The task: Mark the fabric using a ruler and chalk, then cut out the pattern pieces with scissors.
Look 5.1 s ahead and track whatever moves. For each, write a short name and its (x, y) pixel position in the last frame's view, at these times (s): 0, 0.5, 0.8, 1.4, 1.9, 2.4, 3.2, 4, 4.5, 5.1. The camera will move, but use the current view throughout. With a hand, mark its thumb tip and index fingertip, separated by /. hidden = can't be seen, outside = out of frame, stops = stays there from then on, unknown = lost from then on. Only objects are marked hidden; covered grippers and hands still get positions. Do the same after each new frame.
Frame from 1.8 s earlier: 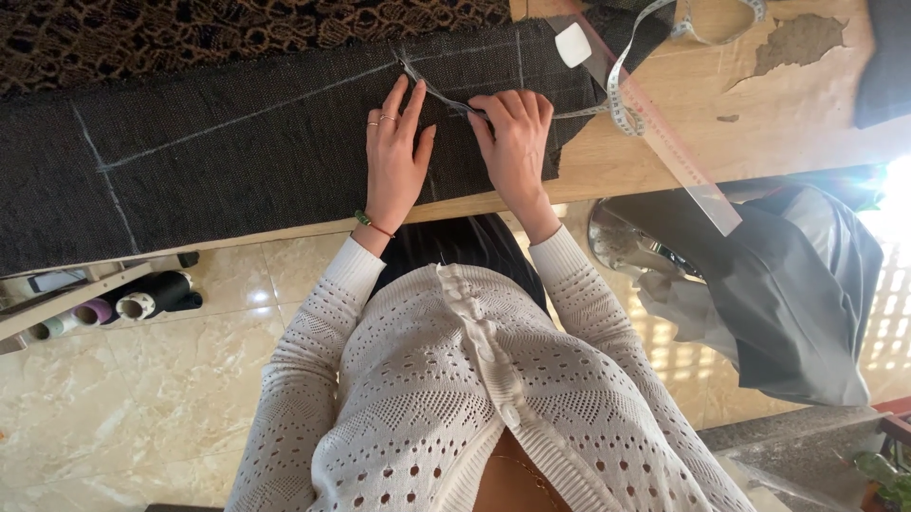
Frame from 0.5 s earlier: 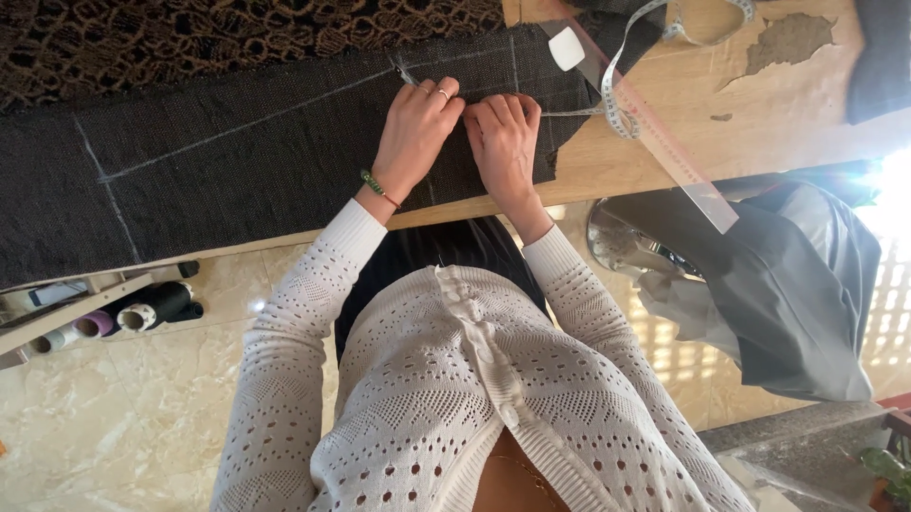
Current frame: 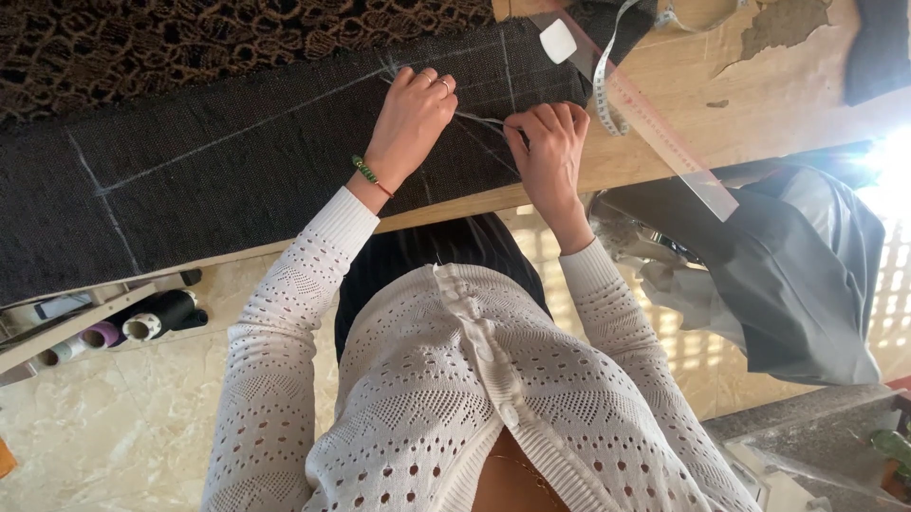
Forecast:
white measuring tape: (601, 94) (599, 96) (598, 95) (598, 96) (597, 98) (600, 93) (596, 113) (595, 115) (594, 115) (594, 133)
left hand: (441, 101)/(441, 113) (444, 99)/(443, 111) (444, 100)/(443, 115) (445, 99)/(445, 112) (468, 117)/(472, 109) (495, 114)/(490, 128) (496, 116)/(492, 126) (496, 115)/(492, 125) (507, 128)/(515, 129) (518, 134)/(509, 147)
right hand: (506, 122)/(508, 124) (505, 129)/(507, 136) (507, 132)/(507, 138) (507, 129)/(506, 137) (507, 131)/(506, 138) (519, 146)/(533, 131) (530, 171)/(534, 178) (523, 156)/(526, 166) (525, 155)/(526, 166) (534, 184)/(540, 192)

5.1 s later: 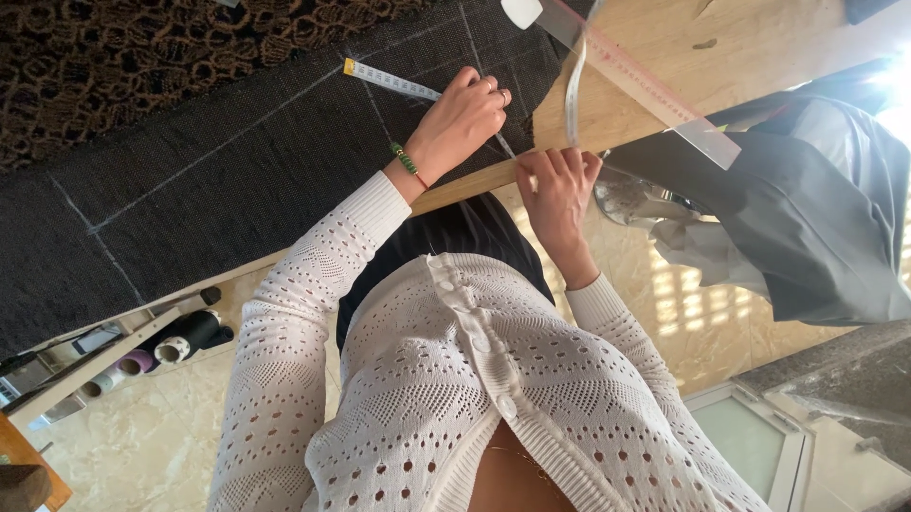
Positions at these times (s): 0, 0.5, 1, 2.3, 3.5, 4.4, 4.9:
white measuring tape: (572, 100) (583, 113) (584, 109) outside stops
green-handled tailor's scissors: hidden hidden hidden hidden (683, 94) (553, 216) (551, 208)
left hand: (494, 112)/(487, 128) (493, 112)/(486, 128) (493, 111)/(486, 127) (432, 177)/(382, 146) (452, 212)/(453, 173) (505, 160)/(511, 134) (505, 157)/(510, 134)
right hand: (517, 162)/(525, 169) (505, 172)/(518, 185) (506, 172)/(518, 184) outside (686, 93)/(675, 94) (569, 238)/(543, 221) (570, 234)/(545, 221)

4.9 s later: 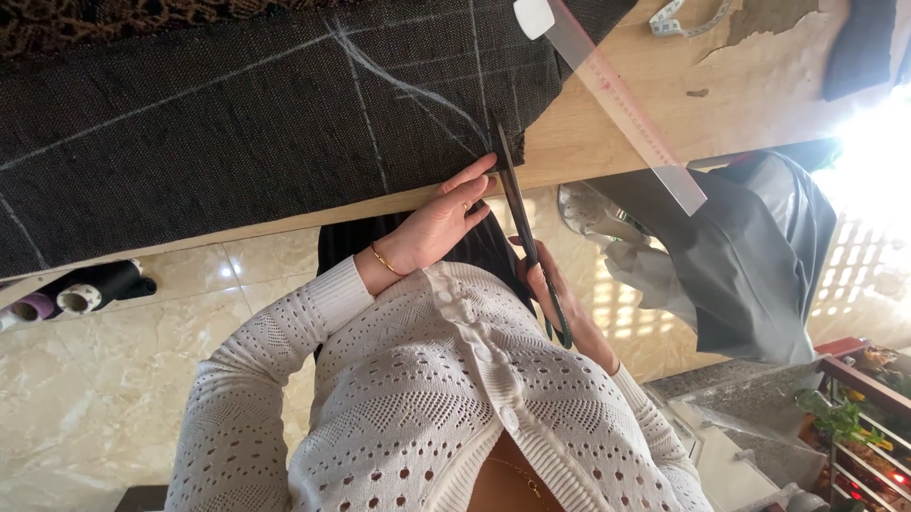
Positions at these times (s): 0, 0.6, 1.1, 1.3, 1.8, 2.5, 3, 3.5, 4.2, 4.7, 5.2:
green-handled tailor's scissors: (522, 232) (531, 230) (539, 223) (533, 229) (518, 238) (537, 220) (542, 201) (549, 188) (550, 159) (539, 127) (522, 120)
right hand: (537, 264)/(514, 242) (541, 250)/(522, 251) (554, 245)/(531, 243) (548, 254)/(521, 249) (525, 259)/(502, 250) (551, 242)/(526, 236) (559, 219)/(532, 218) (565, 205)/(549, 221) (564, 168)/(569, 198) (551, 134)/(563, 157) (529, 132)/(547, 147)

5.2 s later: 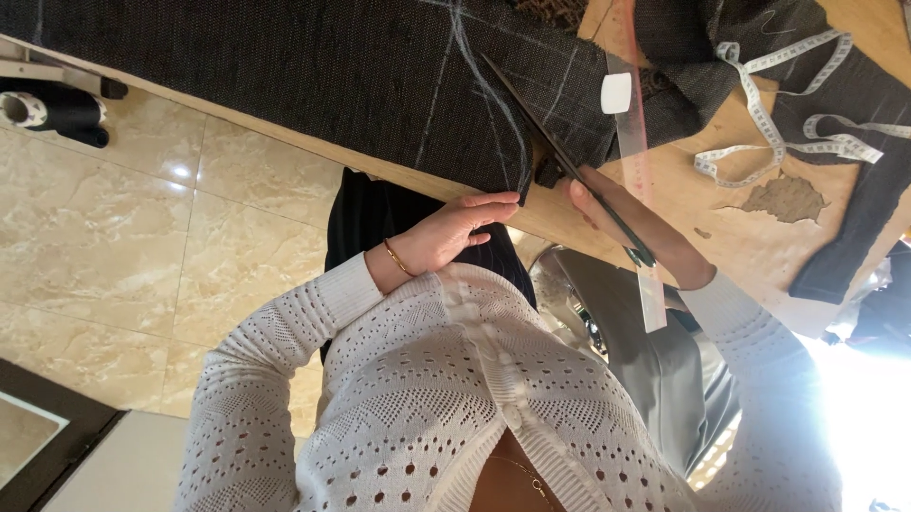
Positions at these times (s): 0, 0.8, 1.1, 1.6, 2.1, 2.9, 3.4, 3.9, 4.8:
green-handled tailor's scissors: (567, 166) (545, 156) (533, 150) (505, 138) (487, 130) (548, 93) (541, 3) (539, 1) outside
left hand: (513, 207)/(522, 192) (475, 172)/(484, 152) (447, 100)/(431, 29) (444, 99)/(426, 26) (441, 99)/(424, 24) (473, 128)/(465, 45) (470, 126)/(454, 41) stops
right hand: (570, 178)/(572, 202) (544, 168)/(549, 203) (536, 165)/(543, 202) (496, 148)/(499, 184) (486, 146)/(481, 184) (563, 103)/(557, 154) (558, 3)/(552, 50) (557, 2)/(551, 38) outside/(508, 15)

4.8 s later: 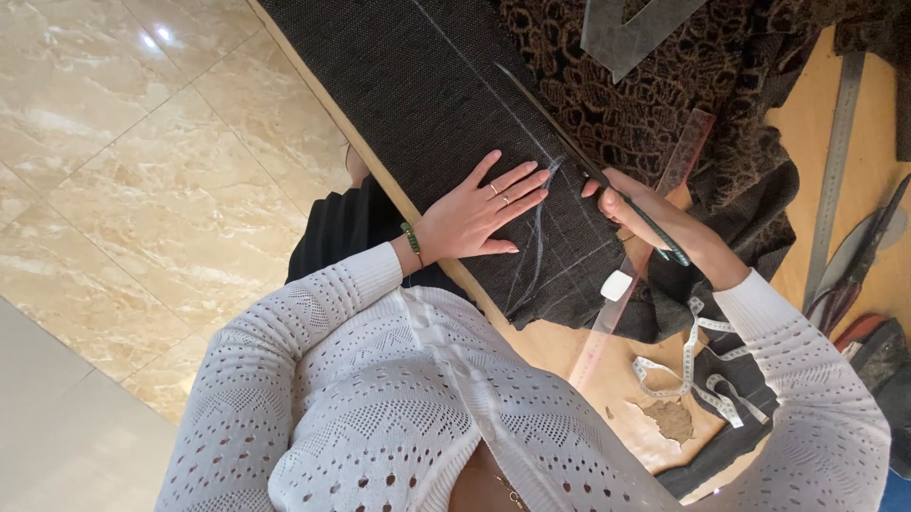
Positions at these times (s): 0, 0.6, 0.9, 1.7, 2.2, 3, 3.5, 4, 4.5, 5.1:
green-handled tailor's scissors: (592, 171) (570, 138) (563, 129) (540, 100) (516, 69) (483, 30) (464, 15) (568, 81) (594, 77) (627, 73)
clear ruler with red markings: (636, 259) (636, 259) (636, 259) (636, 259) (636, 259) (636, 259) (636, 259) (636, 259) (636, 259) (656, 225)
white tailor's chalk: (616, 286) (616, 286) (616, 286) (616, 286) (616, 286) (616, 286) (616, 286) (616, 286) (616, 286) (637, 301)
left hand: (519, 248)/(549, 191) (517, 247)/(548, 190) (516, 246)/(544, 188) (514, 246)/(542, 188) (513, 246)/(541, 189) (514, 251)/(543, 188) (513, 253)/(541, 190) (516, 253)/(544, 188) (527, 251)/(556, 191) (528, 261)/(563, 217)
right hand: (602, 186)/(586, 199) (566, 154)/(564, 151) (564, 137)/(563, 170) (525, 96)/(532, 135) (489, 58)/(501, 103) (434, 18)/(472, 63) (416, 6)/(453, 57) (515, 81)/(550, 48) unknown

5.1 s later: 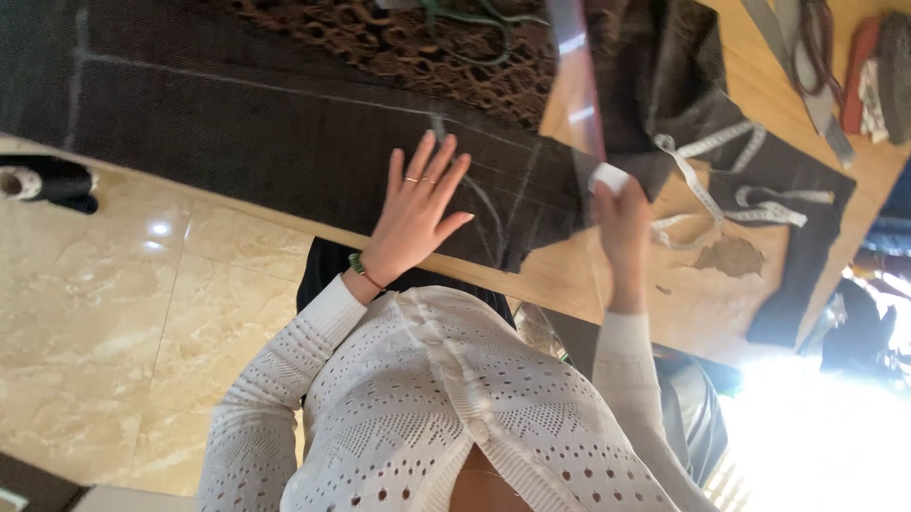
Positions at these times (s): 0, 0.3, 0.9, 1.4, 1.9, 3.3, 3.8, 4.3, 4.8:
clear ruler with red markings: (581, 100) (607, 186) outside (13, 80) (26, 104) outside outside outside hidden
white tailor's chalk: (609, 178) (625, 233) (84, 97) (79, 47) (61, 40) (222, 14) outside stops
left hand: (472, 214)/(469, 157) (418, 219)/(417, 166) outside (13, 103)/outside (17, 102)/outside outside outside outside outside
right hand: (601, 186)/(609, 189) (614, 231)/(610, 234) (90, 98)/(73, 99) (58, 47)/(67, 23) (33, 34)/(37, 21) (225, 47)/(235, 15) outside outside outside

